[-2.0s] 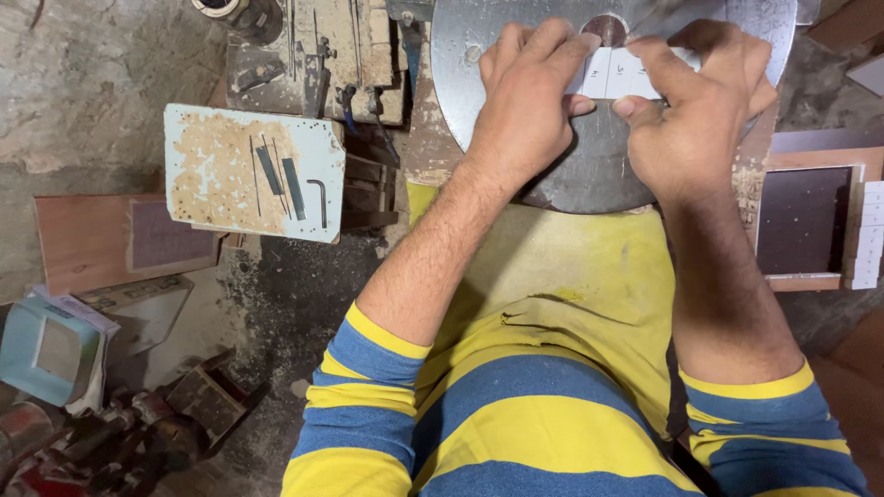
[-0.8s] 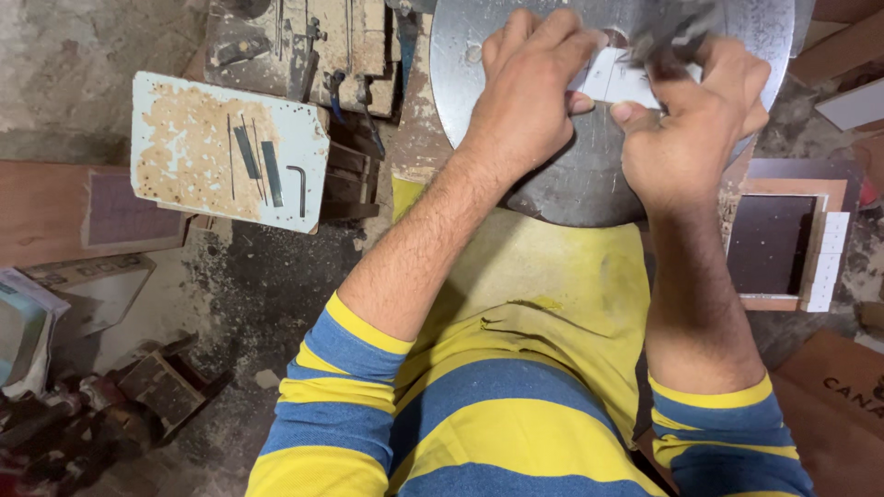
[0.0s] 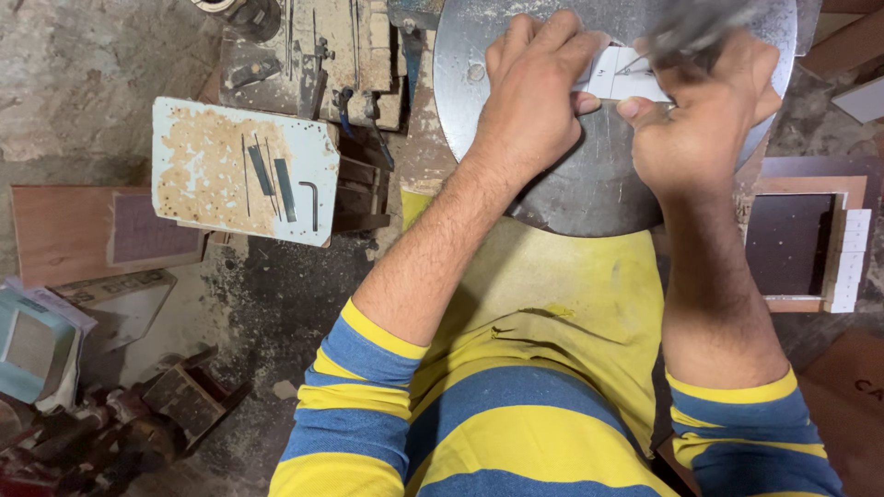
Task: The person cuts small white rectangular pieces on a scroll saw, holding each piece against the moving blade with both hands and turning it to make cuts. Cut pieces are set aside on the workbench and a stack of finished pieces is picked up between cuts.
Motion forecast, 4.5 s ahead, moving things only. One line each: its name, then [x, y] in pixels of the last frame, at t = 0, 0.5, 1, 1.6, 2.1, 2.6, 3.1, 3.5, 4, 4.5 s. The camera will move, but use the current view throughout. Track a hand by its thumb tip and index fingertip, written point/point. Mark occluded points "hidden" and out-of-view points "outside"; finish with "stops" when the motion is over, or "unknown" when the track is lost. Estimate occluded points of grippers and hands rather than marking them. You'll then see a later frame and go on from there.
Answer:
white numbered wooden block: [598, 72] [597, 88] [596, 91] [599, 70] [600, 58] [600, 52] [584, 84] stops
white numbered wooden strip: [639, 77] [638, 96] [636, 96] [637, 80] [641, 61] [641, 56] [661, 97] stops
left hand: [590, 99]/[605, 37] [588, 119]/[601, 58] [587, 122]/[601, 60] [592, 98]/[605, 34] [591, 87]/[604, 29] [589, 81]/[605, 23] [580, 119]/[587, 58] stops
right hand: [624, 116]/[639, 62] [630, 129]/[638, 85] [622, 128]/[637, 80] [627, 110]/[641, 76] [626, 98]/[649, 49] [636, 93]/[655, 35] [644, 125]/[660, 92] [645, 140]/[659, 93] stops

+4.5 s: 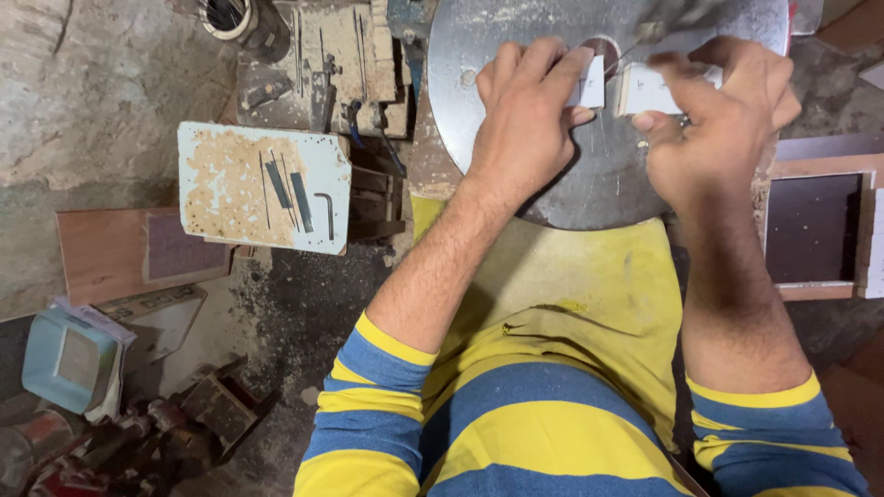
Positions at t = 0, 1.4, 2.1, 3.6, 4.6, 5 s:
white numbered wooden block: [587, 81] [438, 126] [415, 118] [409, 107] [387, 104] [389, 103]
white numbered wooden strip: [658, 90] [796, 295] [771, 287] [763, 287] [802, 284] [800, 284]
left hand: [581, 115]/[588, 51] [457, 146]/[439, 100] [447, 144]/[395, 85] [446, 139]/[378, 69] [421, 131]/[358, 69] [423, 131]/[363, 68]
right hand: [648, 129]/[655, 83] [745, 303]/[763, 278] [709, 294]/[716, 272] [694, 293]/[768, 280] [728, 290]/[811, 274] [728, 297]/[802, 278]

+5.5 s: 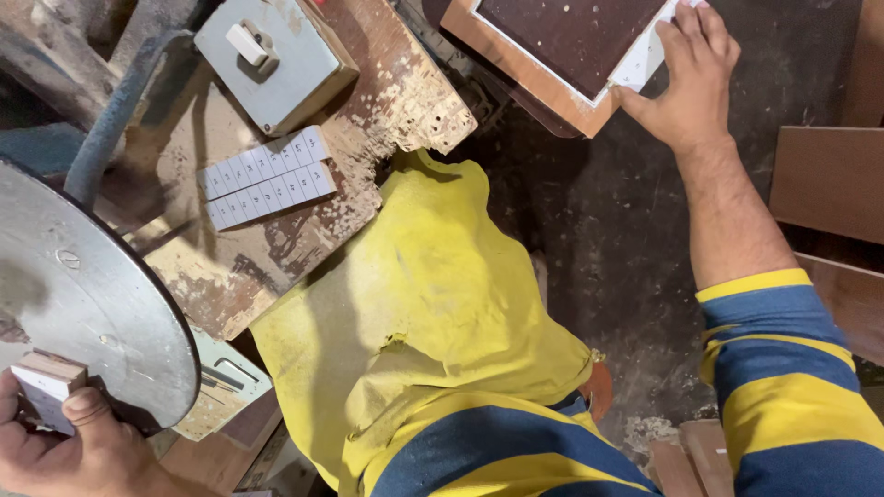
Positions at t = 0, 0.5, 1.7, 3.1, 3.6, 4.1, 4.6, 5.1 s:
white numbered wooden block: [48, 389] [46, 390] [114, 336] [173, 217] [164, 210] [167, 208] [161, 209] [156, 209]
left hand: [90, 383]/[23, 382] [92, 391]/[5, 388] [156, 351]/[91, 352] [213, 239]/[121, 221] [204, 234]/[110, 215] [205, 231]/[112, 214] [197, 236]/[101, 219] [193, 233]/[104, 215]
right hand: [623, 87]/[661, 32] [630, 87]/[671, 27] [622, 118]/[635, 104] [229, 212]/[163, 184] [221, 204]/[156, 179] [219, 194]/[161, 178] [221, 195]/[155, 179] [212, 200]/[144, 185]

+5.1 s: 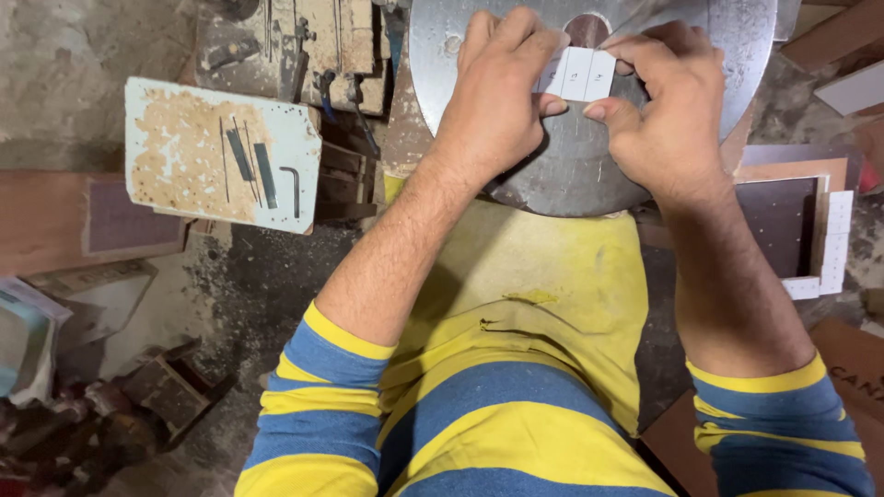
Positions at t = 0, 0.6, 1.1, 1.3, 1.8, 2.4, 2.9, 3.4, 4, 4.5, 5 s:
white numbered wooden block: [576, 73] [579, 69] [583, 66] [585, 63] [586, 60] [591, 53] [594, 45] [596, 38] [595, 26] [591, 30] [586, 109]
left hand: [554, 105]/[563, 40] [557, 99]/[565, 34] [556, 92]/[565, 32] [557, 94]/[569, 33] [561, 89]/[571, 24] [566, 80]/[574, 18] [573, 75]/[575, 11] [572, 66]/outside [575, 52]/[579, 7] [567, 62]/outside [569, 147]/[570, 68]
right hand: [598, 108]/[614, 62] [603, 101]/[615, 55] [607, 99]/[618, 53] [607, 96]/[621, 48] [609, 93]/[626, 46] [615, 90]/[630, 38] [618, 79]/[632, 34] [617, 72]/[633, 31] [622, 61]/[638, 23] [627, 71]/[646, 24] [592, 156]/[624, 70]

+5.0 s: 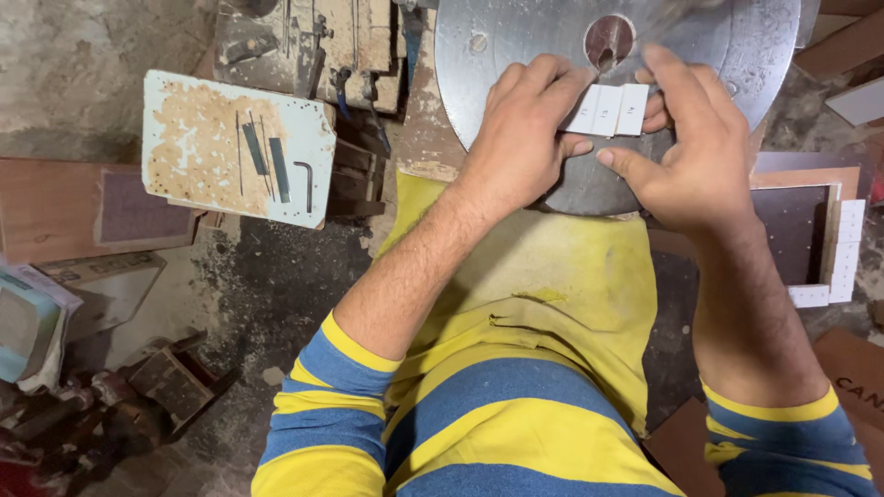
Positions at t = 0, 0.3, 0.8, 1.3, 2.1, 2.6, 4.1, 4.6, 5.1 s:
white numbered wooden block: [604, 109] [599, 104] [599, 117] [598, 116] [611, 86] [615, 81] [616, 72] [618, 70] [621, 64]
left hand: [585, 147]/[589, 68] [574, 129]/[575, 62] [571, 145]/[576, 80] [573, 143]/[580, 79] [580, 112]/[592, 50] [582, 110]/[591, 44] [584, 96]/[595, 35] [584, 92]/[597, 30] [585, 88]/[597, 29]
right hand: [608, 156]/[643, 71] [605, 143]/[631, 86] [608, 150]/[641, 90] [614, 153]/[630, 95] [625, 116]/[638, 69] [622, 110]/[638, 67] [628, 106]/[637, 55] [624, 102]/[640, 53] [628, 97]/[645, 46]

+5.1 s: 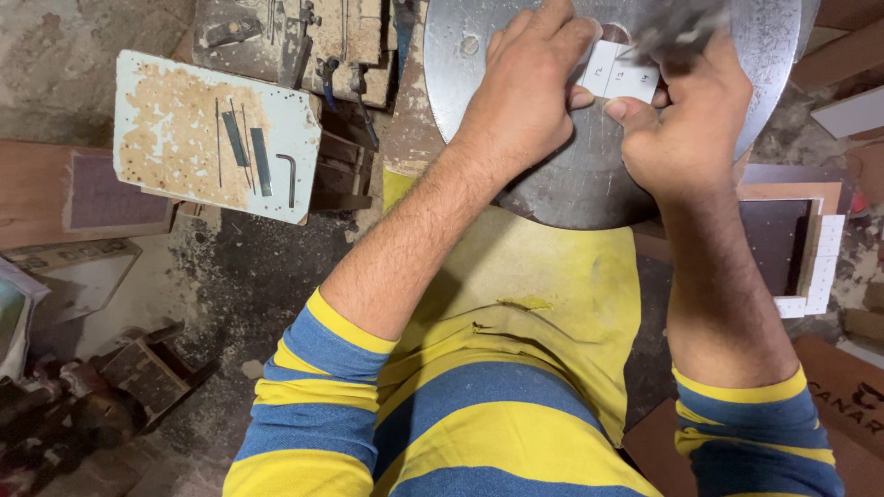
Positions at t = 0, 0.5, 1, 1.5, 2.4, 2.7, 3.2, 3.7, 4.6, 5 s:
white numbered wooden block: [616, 72] [620, 65] [624, 57] [620, 50] [615, 36] [629, 23] [603, 135] [602, 111] [611, 92] [612, 91]
left hand: [579, 94]/[593, 35] [585, 90]/[598, 29] [586, 81]/[599, 26] [588, 76]/[599, 16] [589, 62]/outside [588, 48]/outside [576, 161]/[586, 92] [571, 134]/[580, 73] [580, 114]/[592, 51] [582, 111]/[593, 49]
right hand: [621, 105]/[641, 55] [626, 97]/[644, 49] [626, 92]/[650, 42] [628, 82]/[657, 33] [633, 75]/[662, 24] [637, 63]/[659, 28] [601, 177]/[629, 106] [606, 140]/[618, 94] [621, 120]/[631, 76] [623, 119]/[634, 75]

